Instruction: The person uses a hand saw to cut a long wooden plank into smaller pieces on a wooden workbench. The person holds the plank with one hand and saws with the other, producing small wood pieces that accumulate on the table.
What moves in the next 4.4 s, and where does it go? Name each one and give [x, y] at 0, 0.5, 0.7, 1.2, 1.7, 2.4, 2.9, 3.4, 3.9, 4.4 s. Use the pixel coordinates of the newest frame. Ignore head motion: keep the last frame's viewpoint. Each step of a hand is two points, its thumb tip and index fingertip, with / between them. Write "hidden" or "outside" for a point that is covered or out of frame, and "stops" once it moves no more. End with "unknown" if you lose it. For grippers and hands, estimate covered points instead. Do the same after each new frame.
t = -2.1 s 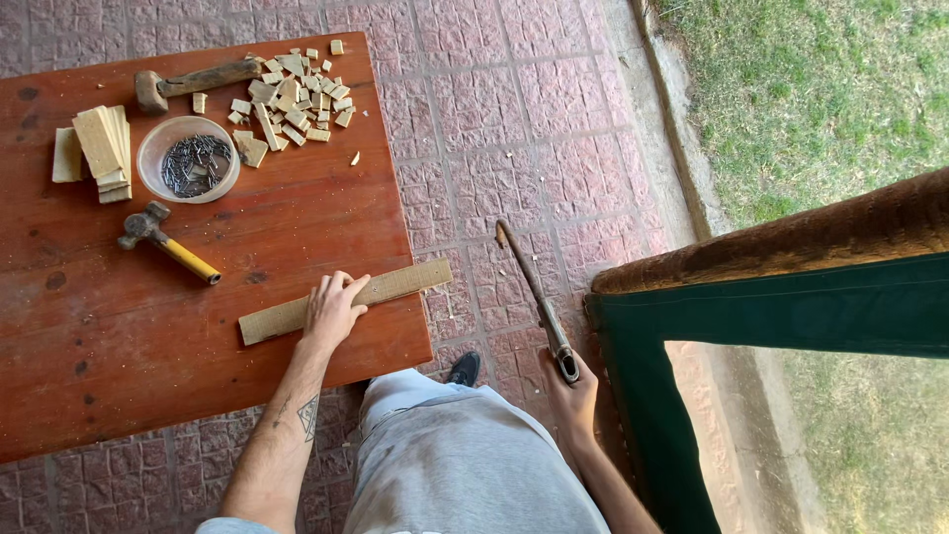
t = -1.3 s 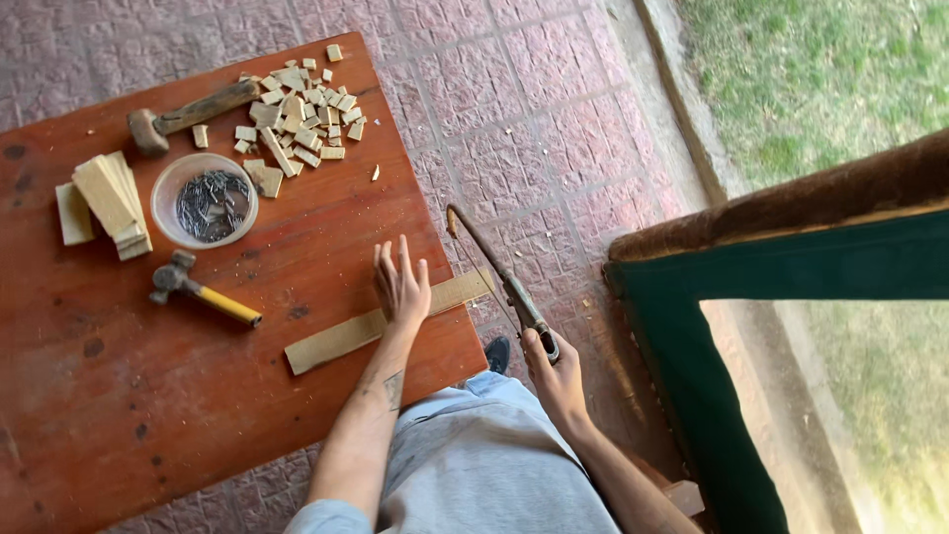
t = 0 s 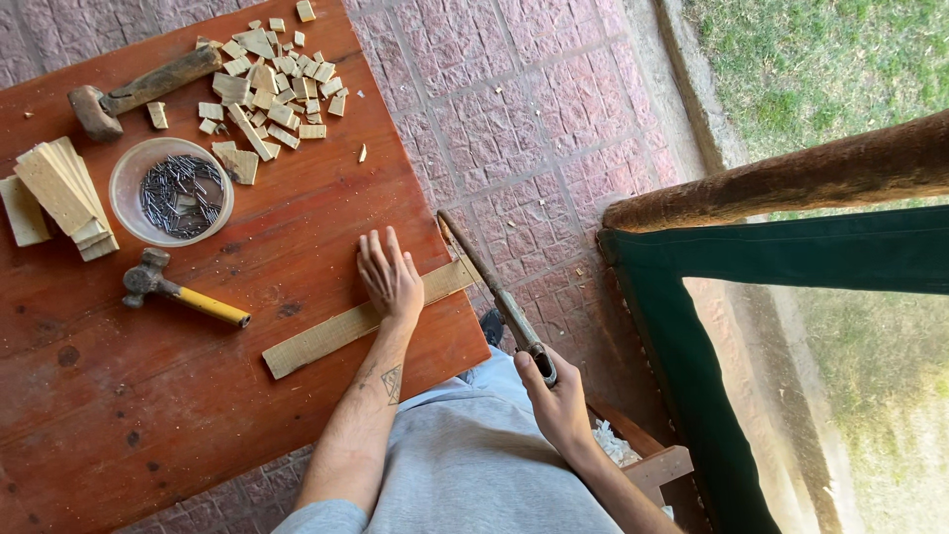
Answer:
metal-framed hand saw: [498, 294] [494, 291] [493, 293] [445, 214] [475, 249] [451, 221] [480, 265] [499, 286] [498, 290] [495, 277]
left hand: [410, 248]/[390, 227] [429, 237]/[411, 216] stops
right hand: [521, 353]/[537, 387] [517, 354]/[539, 387] [507, 353]/[538, 388] [446, 243]/[462, 272] [480, 292]/[494, 328] [454, 241]/[465, 272] [491, 314]/[503, 349] [521, 343]/[536, 384] [523, 349]/[547, 384] [510, 329]/[533, 365]

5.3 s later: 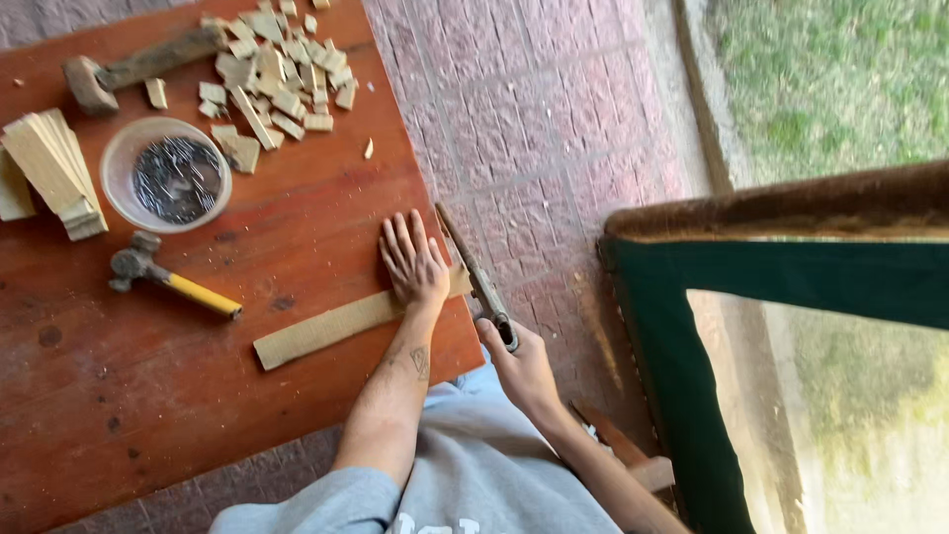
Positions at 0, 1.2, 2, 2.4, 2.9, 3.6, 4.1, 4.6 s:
metal-framed hand saw: [477, 276] [475, 270] [458, 253] [468, 263] [485, 285] [471, 256] [491, 298] [463, 247]
right hand: [482, 325]/[493, 357] [475, 308]/[488, 344] [456, 283]/[471, 316] [469, 297]/[483, 329] [495, 325]/[500, 370] [473, 293]/[483, 328] [499, 346]/[519, 384] [469, 272]/[480, 305]

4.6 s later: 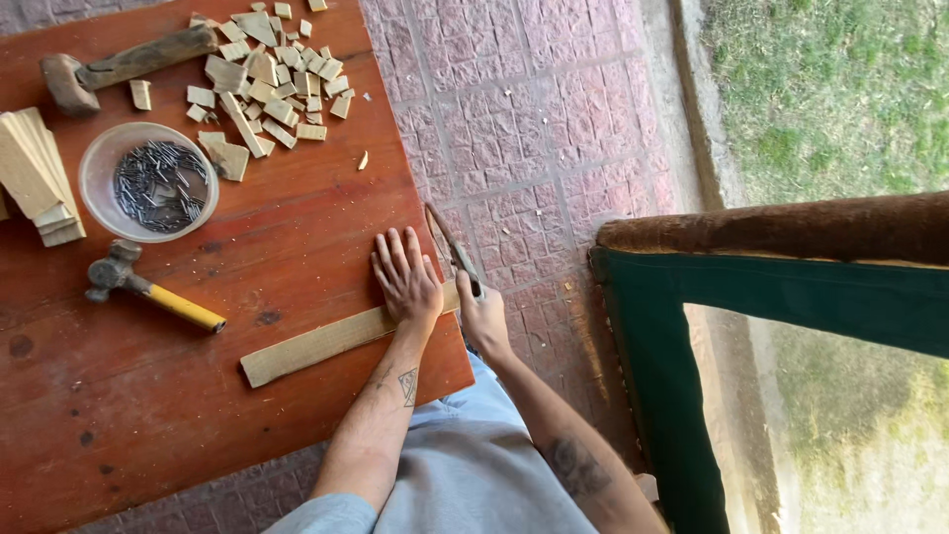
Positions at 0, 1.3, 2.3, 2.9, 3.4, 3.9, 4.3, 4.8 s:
metal-framed hand saw: [457, 252] [464, 258] [488, 297] [460, 266] [489, 298] [460, 255] [458, 263] [495, 308]
right hand: [462, 279]/[471, 313] [470, 294]/[477, 328] [500, 343]/[511, 384] [462, 295]/[474, 328] [496, 339]/[499, 385] [464, 287]/[470, 319] [460, 288]/[469, 321] [512, 356]/[517, 399]

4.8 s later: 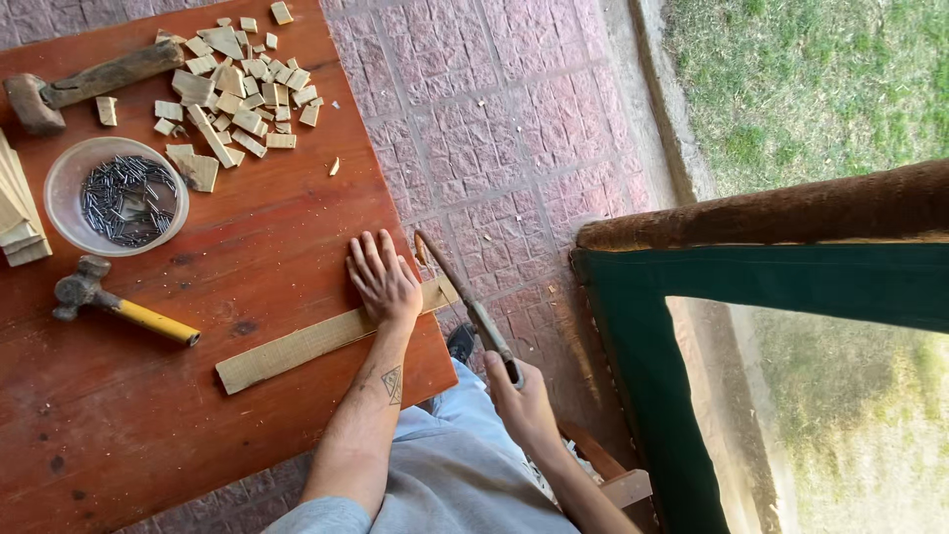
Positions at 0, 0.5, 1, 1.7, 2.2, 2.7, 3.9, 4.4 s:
metal-framed hand saw: [470, 303] [451, 285] [470, 293] [542, 277] [485, 274] [480, 285] [364, 256] [334, 237]
long thin wooden plank: [338, 334] [338, 336] [339, 340] [338, 339] [362, 360] [343, 386] [282, 439] [204, 503]
small rectangular wood piece: hidden hidden hidden hidden hidden hidden [358, 299] [262, 283]
left hand: [399, 256]/[381, 231] [398, 255]/[383, 234] [398, 255]/[385, 235] [428, 317]/[413, 290] [444, 326]/[441, 319] [442, 346]/[434, 339] [319, 387]/[298, 384] [269, 397]/[254, 394]
right hand: [489, 349]/[496, 392] [461, 329]/[470, 362] [478, 341]/[487, 382] [514, 299]/[520, 317] [467, 307]/[484, 318] [465, 310]/[484, 324] [350, 328]/[367, 335] [311, 309]/[311, 285]

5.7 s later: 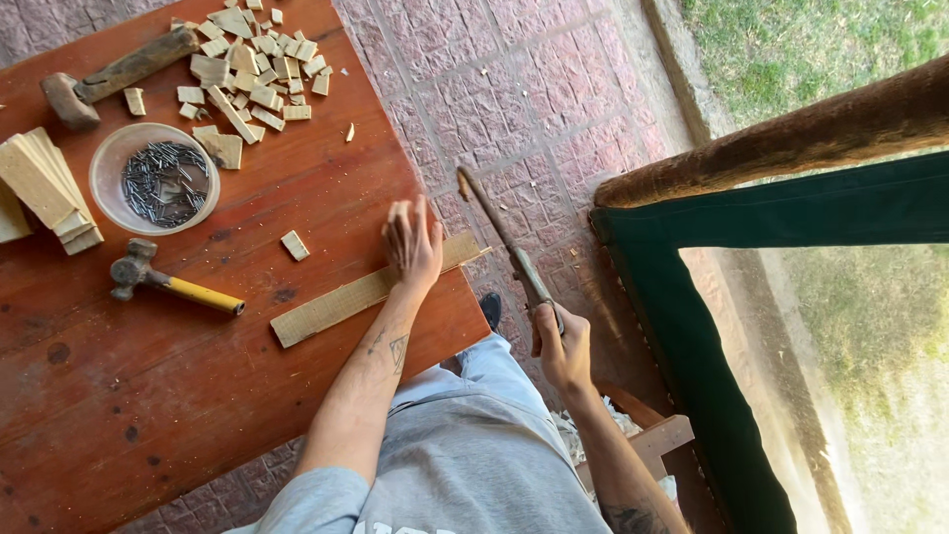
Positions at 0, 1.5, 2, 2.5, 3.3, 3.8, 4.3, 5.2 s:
metal-framed hand saw: [513, 252] [469, 243] [536, 229] [556, 255] [535, 245] [531, 248] [537, 258] [459, 238]
long thin wooden plank: [378, 288] [371, 292] [375, 297] [378, 291] [375, 271] [372, 273] [365, 279] [360, 280]
left hand: [442, 224]/[432, 202] [427, 220]/[405, 197] [425, 220]/[405, 197] [419, 284]/[407, 250] [416, 266]/[406, 239] [412, 267]/[404, 241] [405, 272]/[395, 245] [416, 197]/[396, 179]
right hand: [545, 304]/[535, 346] [489, 277]/[495, 308] [551, 278]/[546, 312] [579, 301]/[569, 334] [558, 296]/[552, 330] [556, 300]/[550, 334] [561, 310]/[554, 344] [475, 292]/[483, 326]

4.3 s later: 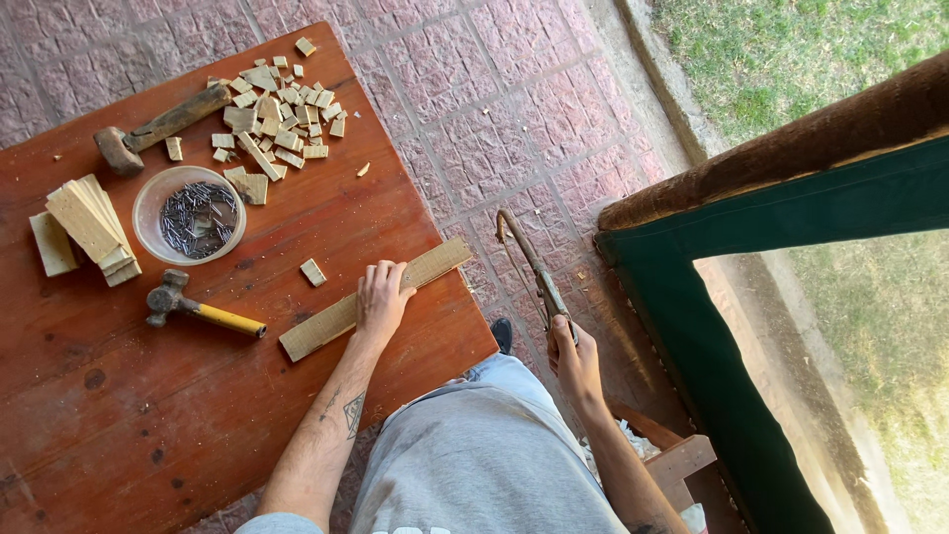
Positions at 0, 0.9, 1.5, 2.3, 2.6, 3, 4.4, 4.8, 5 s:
metal-framed hand saw: [535, 268] [462, 251] [467, 229] [443, 210] [469, 242] [434, 189] [448, 240] [463, 211] [461, 212]
left hand: [414, 292]/[405, 266] [423, 221]/[404, 205] [418, 216]/[400, 198] stops
right hand: [560, 316]/[556, 349] [478, 300]/[487, 332] [483, 272]/[494, 308] [453, 246]/[466, 274] [485, 291]/[506, 322] [434, 217]/[453, 245] [442, 291]/[472, 310] [460, 256]/[482, 280] [462, 246]/[472, 276]

